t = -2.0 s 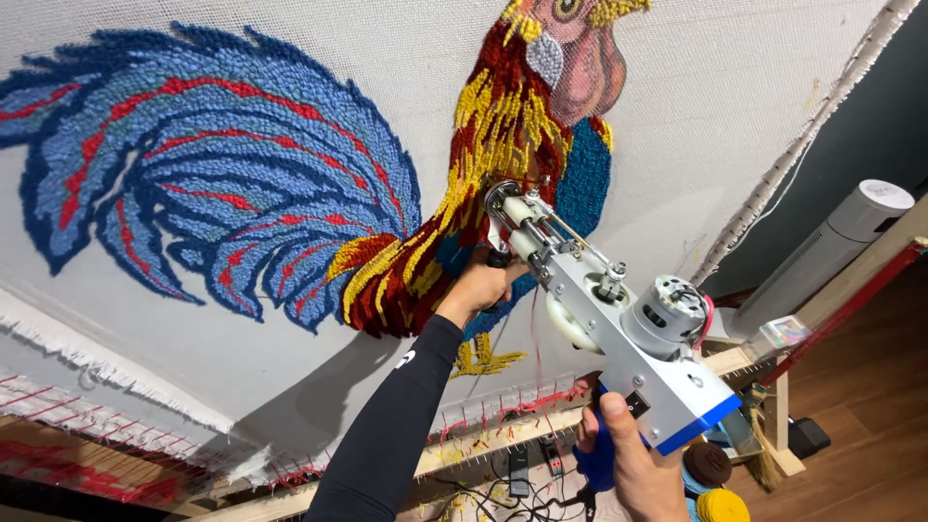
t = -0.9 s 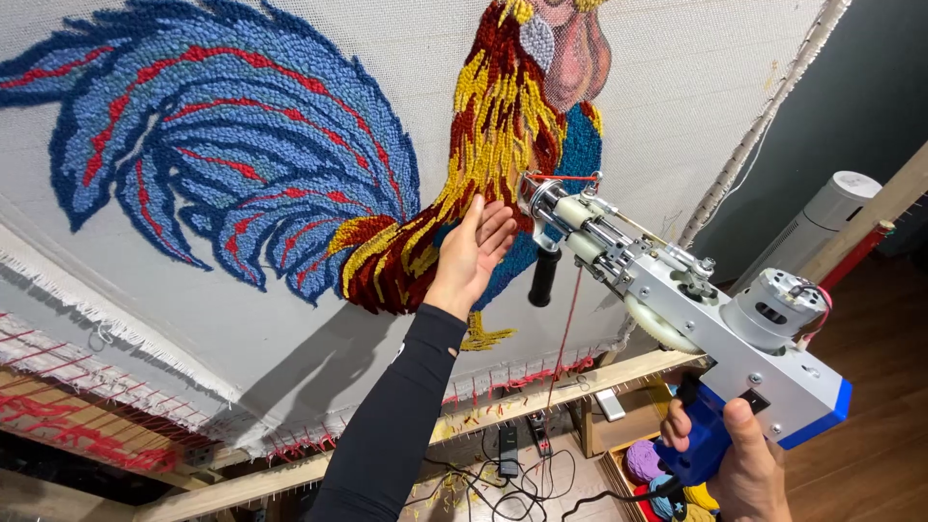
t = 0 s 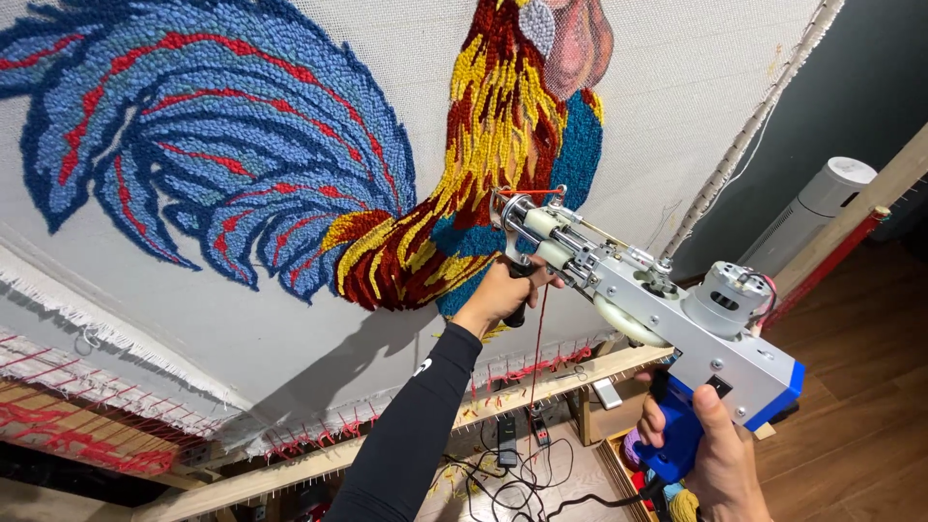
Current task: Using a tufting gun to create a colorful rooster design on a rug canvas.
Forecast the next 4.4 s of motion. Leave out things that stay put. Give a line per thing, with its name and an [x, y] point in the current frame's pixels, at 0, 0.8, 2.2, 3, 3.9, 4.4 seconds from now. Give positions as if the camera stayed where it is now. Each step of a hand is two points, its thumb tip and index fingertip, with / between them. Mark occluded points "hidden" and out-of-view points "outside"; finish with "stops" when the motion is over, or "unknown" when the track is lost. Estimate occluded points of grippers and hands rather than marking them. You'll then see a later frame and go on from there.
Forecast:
silver and blue tufting gun: [664, 322] [657, 315] [587, 303] [598, 298] [693, 306] [562, 334]
red yarn strand: [539, 336] [535, 335] [546, 336] [539, 331] [563, 324] hidden
left hand: [552, 271]/[546, 274] [553, 277]/[546, 282] [493, 262]/[492, 268] [513, 252]/[510, 255] [565, 258]/[567, 254] [450, 311]/[448, 316]
right hand: [707, 386]/[644, 377] [695, 372]/[636, 365] [570, 349]/[554, 350] [583, 353]/[580, 359] [734, 397]/[679, 363] [631, 255]/[598, 256]

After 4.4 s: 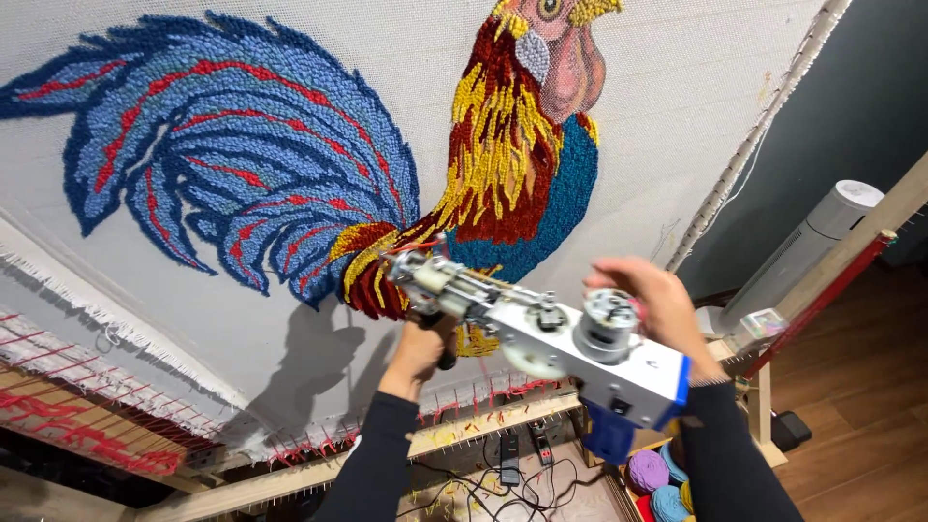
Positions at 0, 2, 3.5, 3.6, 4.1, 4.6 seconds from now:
silver and blue tufting gun: [566, 342] [352, 302] [700, 304] [696, 300] [701, 291] [694, 291]
left hand: [457, 316]/[455, 321] [290, 321]/[290, 328] [575, 272]/[575, 259] [575, 266]/[574, 258] [580, 254]/[580, 253] [580, 259]/[577, 261]

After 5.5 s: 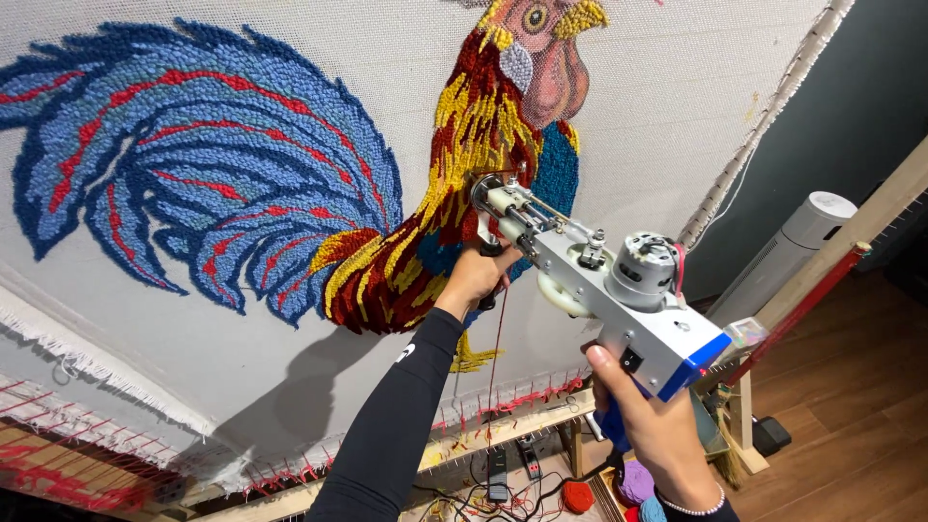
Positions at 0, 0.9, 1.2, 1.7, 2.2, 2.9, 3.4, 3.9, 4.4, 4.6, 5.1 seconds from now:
silver and blue tufting gun: [606, 297] [599, 297] [598, 296] [613, 291] [641, 304] [699, 326] [672, 316] [652, 304] [619, 292] [625, 288] [626, 285]
red yarn strand: [497, 345] [522, 345] [530, 342] [517, 330] [507, 342] [549, 347] [531, 346] [520, 345] [514, 336] [503, 332] [528, 325]
left hand: [521, 254]/[522, 252] [506, 249]/[496, 274] [505, 249]/[492, 275] [499, 257]/[520, 237] [534, 257]/[535, 252] [568, 270]/[570, 268] [552, 274]/[554, 280] [547, 267]/[543, 269] [524, 242]/[519, 244] [526, 237]/[518, 259] [528, 227]/[512, 265]
right hand: [594, 354]/[600, 365] [588, 345]/[580, 354] [589, 343]/[579, 354] [602, 340]/[586, 357] [645, 373]/[632, 384] [715, 402]/[676, 391] [688, 385]/[647, 381] [661, 370]/[631, 370] [618, 350]/[597, 365] [620, 347]/[600, 359] [614, 344]/[603, 350]

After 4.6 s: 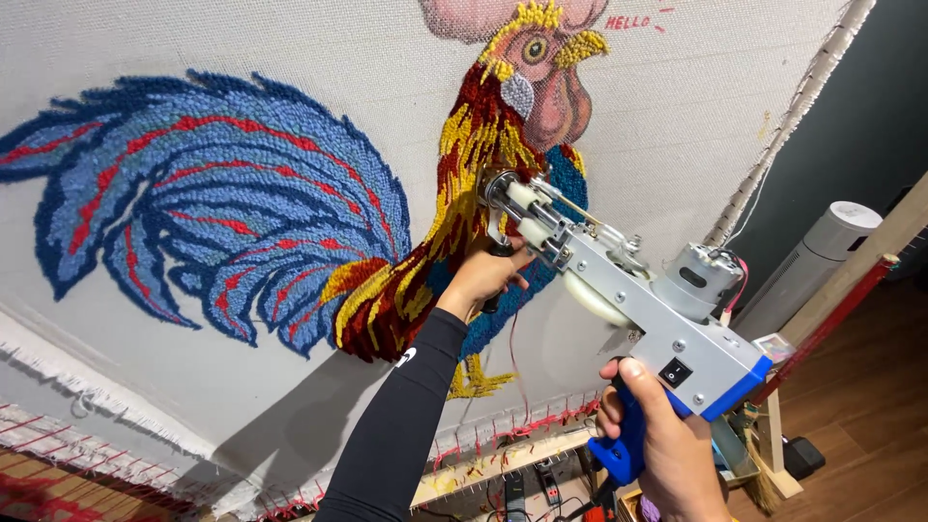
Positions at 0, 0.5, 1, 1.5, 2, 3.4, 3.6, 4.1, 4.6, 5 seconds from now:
silver and blue tufting gun: [635, 304] [636, 302] [639, 297] [680, 291] [745, 316] [719, 326] [721, 327] [719, 327] [699, 317] [692, 312]
red yarn strand: [513, 348] [538, 342] [530, 336] [531, 341] [561, 355] [563, 345] [560, 345] [562, 347] [549, 354] [543, 354]
left hand: [536, 254]/[529, 275] [538, 244]/[523, 282] [542, 236]/[532, 269] [558, 247]/[555, 246] [599, 275]/[595, 277] [504, 218]/[491, 210] [499, 198]/[493, 188] [554, 279]/[536, 250] [571, 283]/[573, 285] [568, 282]/[567, 287]
right hand: [628, 365]/[609, 376] [623, 362]/[612, 368] [627, 352]/[619, 359] [688, 361]/[669, 357] [776, 408]/[720, 391] [748, 407]/[707, 400] [751, 406]/[707, 400] [750, 404]/[708, 401] [725, 394]/[680, 388] [713, 387]/[680, 380]

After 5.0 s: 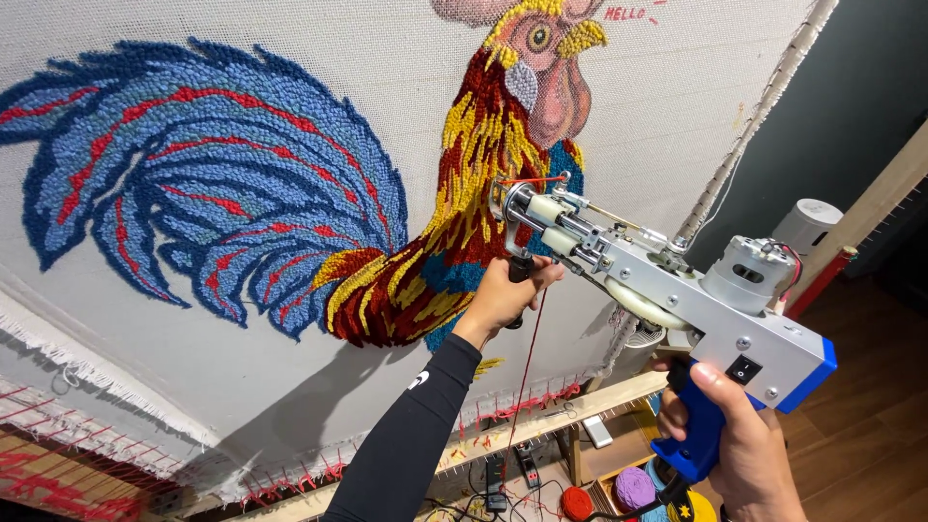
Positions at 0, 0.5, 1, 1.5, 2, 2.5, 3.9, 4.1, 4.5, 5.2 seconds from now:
silver and blue tufting gun: [679, 297] [622, 295] [629, 290] [609, 294] [626, 289] [699, 293] [742, 306] [737, 310] [714, 319] [683, 313]
red yarn strand: [534, 341] [518, 336] [521, 326] [523, 321] [530, 321] [548, 324] [590, 334] [586, 334] [571, 337] [548, 337]
left hand: [558, 270]/[556, 275] [536, 251]/[528, 259] [533, 240]/[528, 244] [526, 236]/[524, 255] [531, 230]/[526, 251] [569, 241]/[570, 246] [496, 188]/[489, 180] [489, 180]/[483, 175] [498, 187]/[486, 176] [487, 204]/[480, 192]
right hand: [700, 369]/[667, 363] [614, 359]/[600, 362] [617, 348]/[604, 354] [594, 356]/[600, 364] [607, 347]/[606, 353] [721, 375]/[697, 360] [771, 398]/[728, 390] [767, 398]/[723, 388] [738, 397]/[695, 386] [712, 392]/[672, 380]

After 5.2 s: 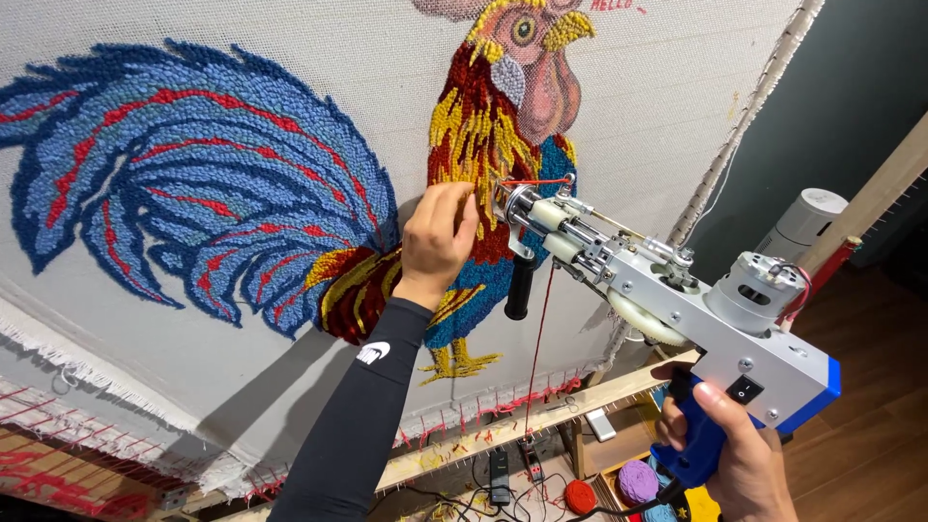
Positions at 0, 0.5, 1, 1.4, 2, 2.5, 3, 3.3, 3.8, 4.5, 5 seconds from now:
silver and blue tufting gun: [676, 307] [670, 304] [668, 303] [674, 305] [659, 298] [594, 302] [601, 293] [606, 288] [640, 288] [716, 302] [735, 313]
red yarn strand: [539, 334] [535, 340] [530, 341] [529, 341] [524, 341] [516, 339] [513, 330] [520, 323] [534, 329] [562, 338] [568, 326]
left hand: [475, 201]/[468, 189] [549, 274]/[546, 263] [546, 274]/[547, 282] [548, 276]/[546, 284] [547, 270]/[544, 275] [521, 252]/[521, 268] [522, 238]/[513, 256] [526, 232]/[522, 235] [539, 245]/[535, 247] [573, 249]/[574, 246] [500, 201]/[485, 183]
right hand: [703, 387]/[665, 376] [695, 383]/[664, 372] [692, 379]/[657, 370] [696, 382]/[662, 373] [681, 371]/[661, 363] [581, 374]/[592, 352] [582, 357]/[589, 367] [586, 351]/[588, 360] [633, 357]/[621, 351] [749, 400]/[694, 376] [763, 407]/[710, 388]

